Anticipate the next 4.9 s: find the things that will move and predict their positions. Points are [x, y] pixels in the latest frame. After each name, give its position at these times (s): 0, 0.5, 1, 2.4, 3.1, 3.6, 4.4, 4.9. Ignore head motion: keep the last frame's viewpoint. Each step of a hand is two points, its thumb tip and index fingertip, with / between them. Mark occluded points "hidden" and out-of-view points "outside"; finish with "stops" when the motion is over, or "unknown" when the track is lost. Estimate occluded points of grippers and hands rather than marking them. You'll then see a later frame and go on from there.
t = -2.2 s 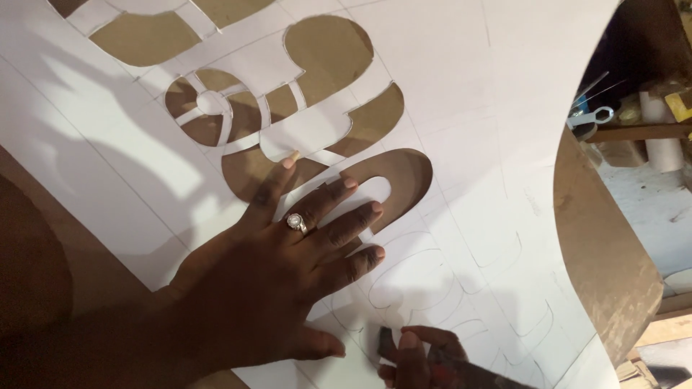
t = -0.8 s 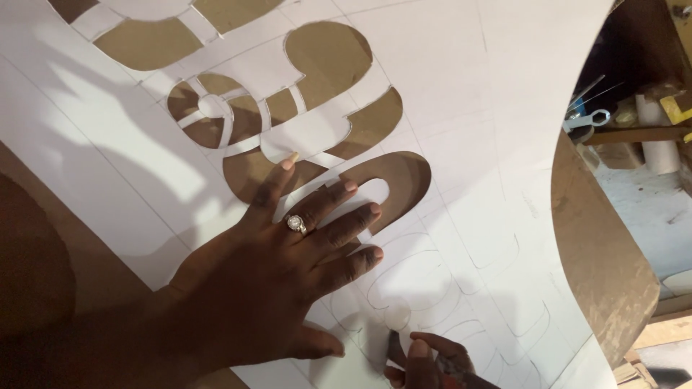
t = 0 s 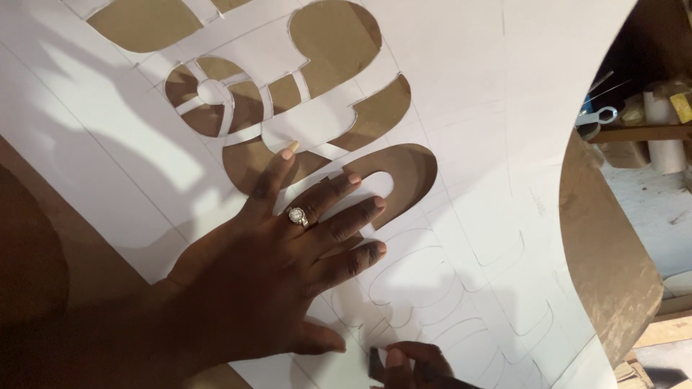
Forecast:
long metal cutting blade: [378, 366] [364, 365] [341, 363] [407, 350] [442, 352] [445, 351] [439, 353] [412, 360]
left hand: [347, 356]/[385, 251] [350, 356]/[380, 255] [332, 356]/[316, 352] [339, 301]/[351, 284] [334, 291]/[364, 249] [332, 293]/[360, 245] stops

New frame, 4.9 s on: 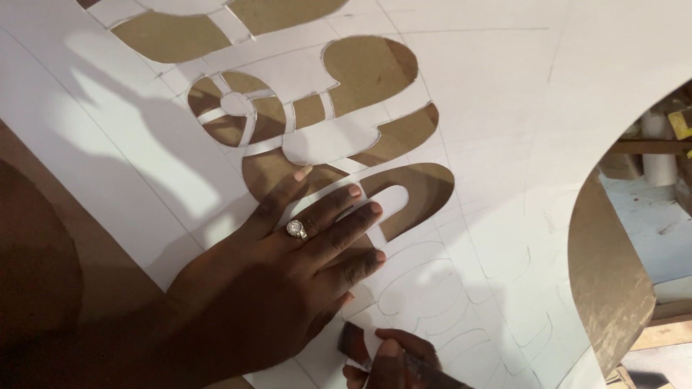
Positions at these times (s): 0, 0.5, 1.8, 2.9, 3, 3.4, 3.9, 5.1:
long metal cutting blade: [413, 367] [429, 362] [414, 371] [456, 369] [479, 369] [565, 347] [576, 239] [567, 227]
left hand: [346, 307]/[376, 257] [349, 306]/[375, 258] [350, 308]/[381, 257] [355, 307]/[380, 259] [360, 294]/[378, 258] [393, 275]/[425, 229] [395, 275]/[422, 237] [396, 259]/[416, 235]
right hand: [395, 327]/[390, 340] [420, 338]/[412, 340] [399, 336]/[393, 342] [435, 349]/[440, 347] [437, 344]/[437, 352] [464, 309]/[455, 305] [468, 238]/[458, 239] [455, 252]/[453, 256]

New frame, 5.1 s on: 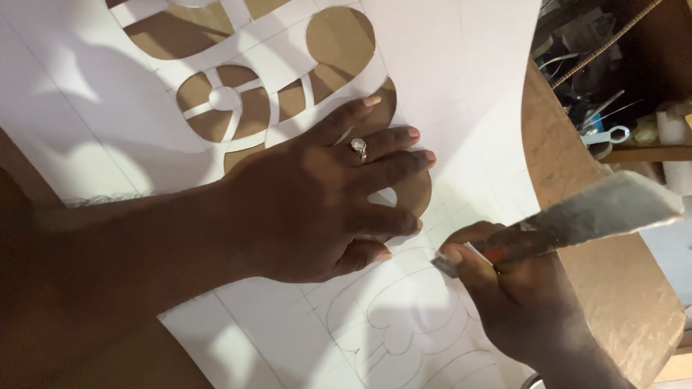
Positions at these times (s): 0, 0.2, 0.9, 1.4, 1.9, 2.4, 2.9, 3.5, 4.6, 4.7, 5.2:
long metal cutting blade: [568, 224] [567, 231] [560, 246] [546, 247] [542, 218] [542, 232] [598, 338] [588, 337] [591, 332] [591, 337] [581, 346]
left hand: [383, 255]/[404, 229] [385, 255]/[405, 232] [385, 258]/[402, 233] [383, 258]/[402, 232] [380, 259]/[400, 232] [380, 260]/[404, 236] [365, 306]/[403, 268] [359, 316]/[406, 267] [357, 309]/[409, 261] stops
right hand: [449, 251]/[449, 258] [451, 258]/[451, 265] [441, 250]/[434, 251] [441, 248]/[435, 246] [431, 250]/[433, 252] [440, 266]/[440, 266] [497, 316]/[490, 315] [485, 312]/[479, 312] [497, 322]/[492, 324] [494, 325]/[487, 325] [480, 321]/[473, 320]

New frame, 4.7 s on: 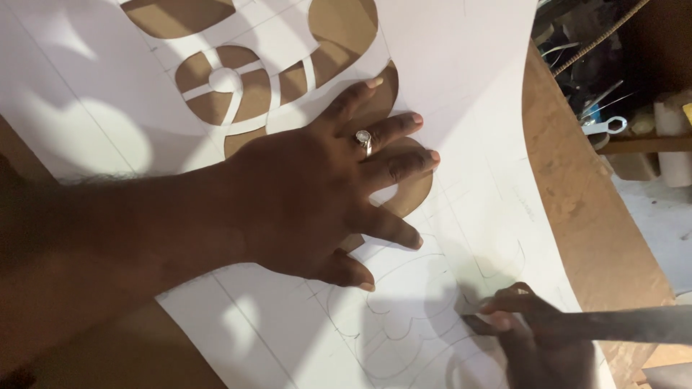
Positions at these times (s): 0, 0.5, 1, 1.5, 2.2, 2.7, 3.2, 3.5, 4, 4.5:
long metal cutting blade: [589, 325] [580, 333] [567, 314] [598, 362] [560, 367] [530, 370] [524, 371] [529, 358] stops
left hand: [362, 297]/[414, 249] [365, 302]/[418, 248] [362, 297]/[416, 247] [363, 297]/[420, 247] [367, 292]/[420, 244] [370, 291]/[417, 239] [370, 289]/[414, 239] [370, 292]/[420, 239] stops
right hand: [494, 314]/[487, 314] [480, 310]/[473, 309] [473, 321]/[473, 316] [507, 337]/[499, 330] unknown

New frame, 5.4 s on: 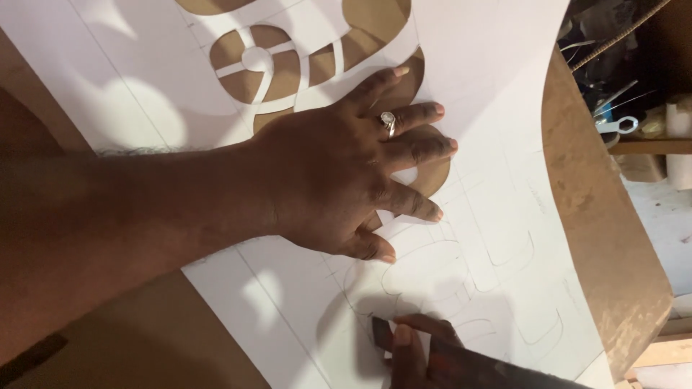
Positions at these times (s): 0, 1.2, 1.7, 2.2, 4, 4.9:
long metal cutting blade: [481, 367] [483, 363] [478, 369] [418, 380] outside [394, 268]
white paper stencil sheet: [374, 134] [374, 134] [374, 134] [374, 134] [348, 195] [285, 213]
left hand: [383, 267]/[430, 221] [377, 266]/[436, 220] [380, 264]/[437, 217] [379, 261]/[436, 218] [23, 219]/outside [233, 294]/[215, 202]
right hand: [407, 320]/[395, 339] [393, 326]/[394, 322] [386, 329]/[384, 325] [398, 361]/[405, 349] outside/[394, 383] [314, 316]/[308, 312]

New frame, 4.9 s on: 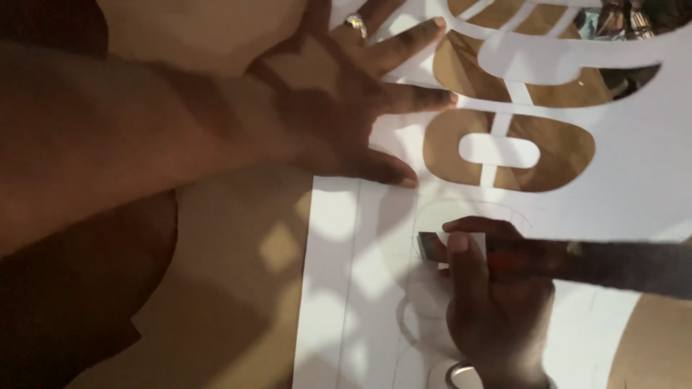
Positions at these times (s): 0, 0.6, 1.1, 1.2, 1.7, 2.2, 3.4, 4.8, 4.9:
long metal cutting blade: [568, 260] [544, 242] [545, 204] [544, 204] [541, 200] [540, 216] [526, 178] [569, 216] [566, 218]
left hand: [419, 174]/[455, 92] [396, 142]/[429, 65] [323, 139]/[347, 87] [325, 143]/[349, 92] [404, 177]/[442, 90] [411, 185]/[449, 101] [357, 155]/[406, 152] [353, 170]/[385, 175] [348, 169]/[380, 174]
right hand: [459, 238]/[452, 232] [451, 231]/[445, 228] [443, 229]/[436, 233] [443, 231]/[436, 234] [434, 235]/[433, 243] [437, 250]/[438, 247] [465, 169]/[470, 164] [476, 213]/[478, 209] [472, 211]/[478, 210]

